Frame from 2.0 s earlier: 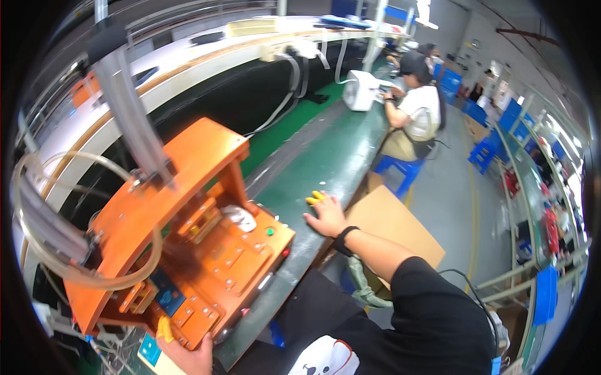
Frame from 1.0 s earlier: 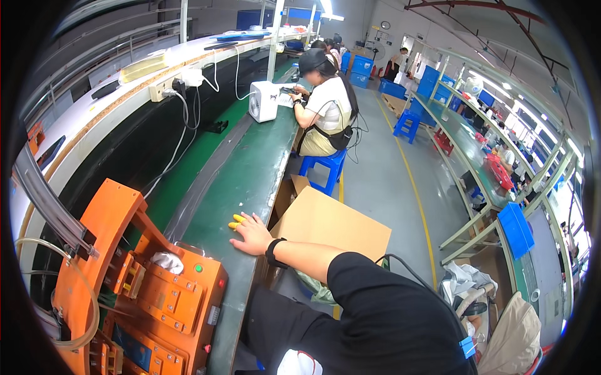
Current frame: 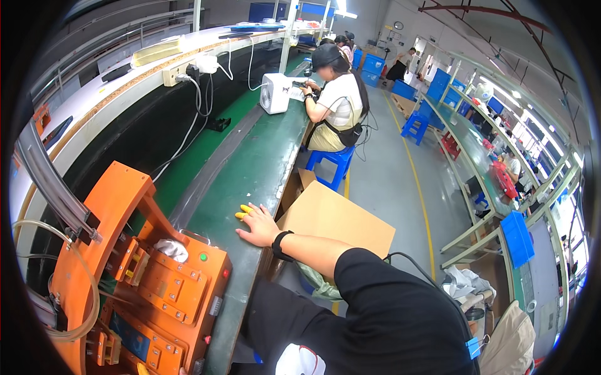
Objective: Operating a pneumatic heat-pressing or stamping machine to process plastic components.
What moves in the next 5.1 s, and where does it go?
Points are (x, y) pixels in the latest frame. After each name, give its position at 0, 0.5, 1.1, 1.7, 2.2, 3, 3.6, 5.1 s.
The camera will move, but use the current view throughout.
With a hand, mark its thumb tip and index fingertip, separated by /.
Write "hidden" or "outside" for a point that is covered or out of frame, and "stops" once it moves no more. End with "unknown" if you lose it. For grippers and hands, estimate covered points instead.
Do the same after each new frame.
black plastic housing: (218, 124) (218, 124) (218, 124) (218, 124) (175, 143) outside hidden (147, 355)
left hand: (180, 367)/(142, 366) (180, 367)/(143, 366) (187, 373)/(145, 366) outside/(149, 372) outside outside outside outside

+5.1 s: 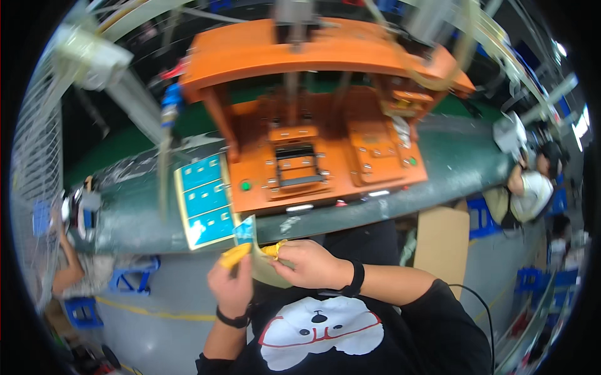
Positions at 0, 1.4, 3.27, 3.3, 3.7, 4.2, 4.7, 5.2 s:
black plastic housing: (482, 102) (482, 102) (435, 96) (435, 97) (446, 108) (449, 185) (281, 135) (275, 136)
blue adhesive panel: (244, 232) hidden (292, 139) (292, 139) (292, 139) (292, 139) hidden hidden
left hand: (246, 259)/(244, 251) (279, 246)/(278, 234) (243, 148)/(243, 138) (241, 150)/(241, 139) (240, 181)/(241, 165) (234, 237)/(218, 224) (228, 234)/(216, 224) (207, 225)/(200, 218)
right hand: (272, 267)/(279, 263) (384, 207)/(391, 187) (441, 109)/(442, 106) (442, 110)/(441, 108) (457, 114)/(455, 111) (490, 202)/(483, 197) (290, 197)/(294, 186) (287, 199)/(281, 153)

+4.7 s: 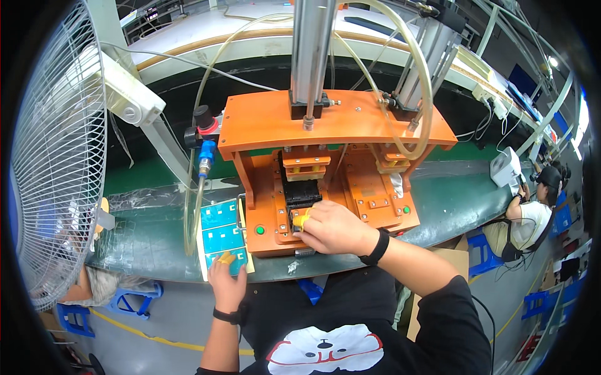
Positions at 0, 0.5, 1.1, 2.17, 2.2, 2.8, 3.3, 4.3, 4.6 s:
black plastic housing: (300, 192) (297, 191) (300, 206) (300, 206) (300, 206) (355, 209) (434, 178) hidden hidden
blue adhesive panel: (230, 261) (227, 260) (219, 256) (277, 303) (284, 300) (310, 241) (299, 187) (308, 184) (308, 184)
left hand: (243, 269)/(233, 259) (225, 258)/(218, 251) (212, 258)/(212, 253) (256, 303)/(257, 287) (267, 299)/(268, 283) (280, 228)/(278, 211) (263, 172)/(260, 164) (265, 193)/(262, 172) (287, 237)/(278, 207)
right hand: (303, 241)/(307, 232) (300, 242)/(298, 204) (251, 275)/(249, 244) (315, 263)/(314, 247) (321, 254)/(321, 237) (386, 220)/(387, 206) (452, 200)/(447, 197) (402, 227)/(412, 214) (401, 225)/(412, 212)

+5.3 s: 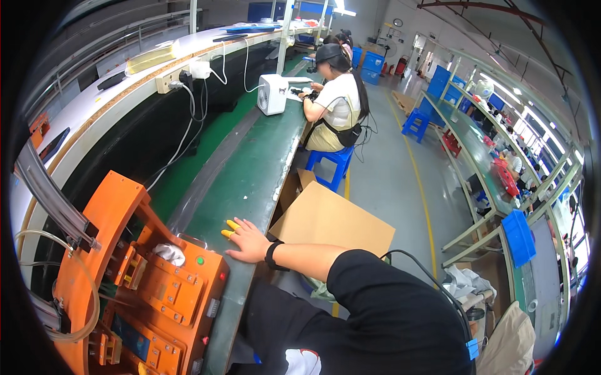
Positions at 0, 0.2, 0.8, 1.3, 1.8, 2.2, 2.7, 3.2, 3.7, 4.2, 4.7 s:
black plastic housing: hidden hidden (214, 116) (214, 116) (214, 116) (207, 149) (201, 194) (222, 324) (135, 356) (138, 356) (146, 358)
left hand: (161, 373)/(143, 367) (161, 374)/(142, 368) (161, 374)/(143, 369) outside/(144, 371) (187, 371)/(147, 367) (189, 366)/(148, 367) (197, 369)/(150, 367) outside outside outside outside
right hand: (230, 253)/(226, 232) (229, 253)/(226, 233) (229, 253)/(226, 233) (227, 254)/(224, 235) (227, 247)/(220, 226) (178, 184)/(170, 175) (192, 187)/(190, 184) (271, 345)/(255, 330) (171, 374)/(153, 366) outside/(149, 361) outside

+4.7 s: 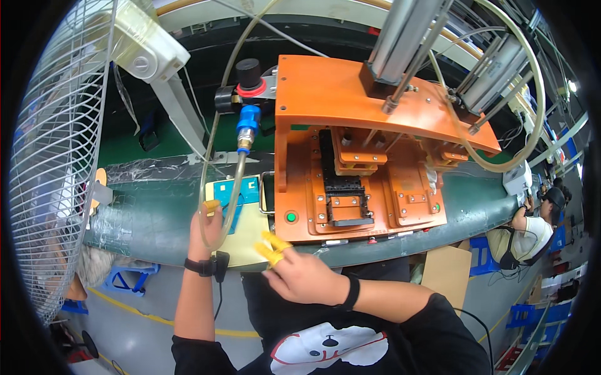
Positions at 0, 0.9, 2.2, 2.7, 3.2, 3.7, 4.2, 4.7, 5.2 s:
black plastic housing: (344, 186) (344, 186) (443, 163) hidden hidden hidden hidden hidden hidden
black plastic housing: hidden hidden hidden (421, 130) (473, 191) (396, 229) (340, 182) stops
blue adhesive panel: (230, 218) (283, 290) (333, 173) (342, 177) (342, 177) (342, 177) hidden hidden hidden
blue adhesive panel: (237, 191) (237, 191) (237, 191) (237, 191) (237, 191) (237, 191) (238, 225) stops
yellow backing sheet: (240, 225) (240, 225) (240, 225) (240, 225) (240, 225) (236, 226) (242, 255) (241, 251) (242, 250)
left hand: (220, 210)/(218, 206) (248, 275)/(250, 265) (276, 180)/(277, 170) (281, 172)/(283, 164) (259, 250)/(249, 229) (241, 251)/(239, 243) (277, 296)/(264, 276) (261, 247)/(250, 233) (246, 247)/(245, 243)
right hand: (268, 276)/(269, 248) (358, 246)/(363, 228) (448, 169)/(444, 170) (427, 134)/(426, 132) (498, 195)/(490, 193) (411, 283)/(421, 269) (342, 229)/(349, 207) (312, 281)/(304, 252) (288, 284)/(282, 261)

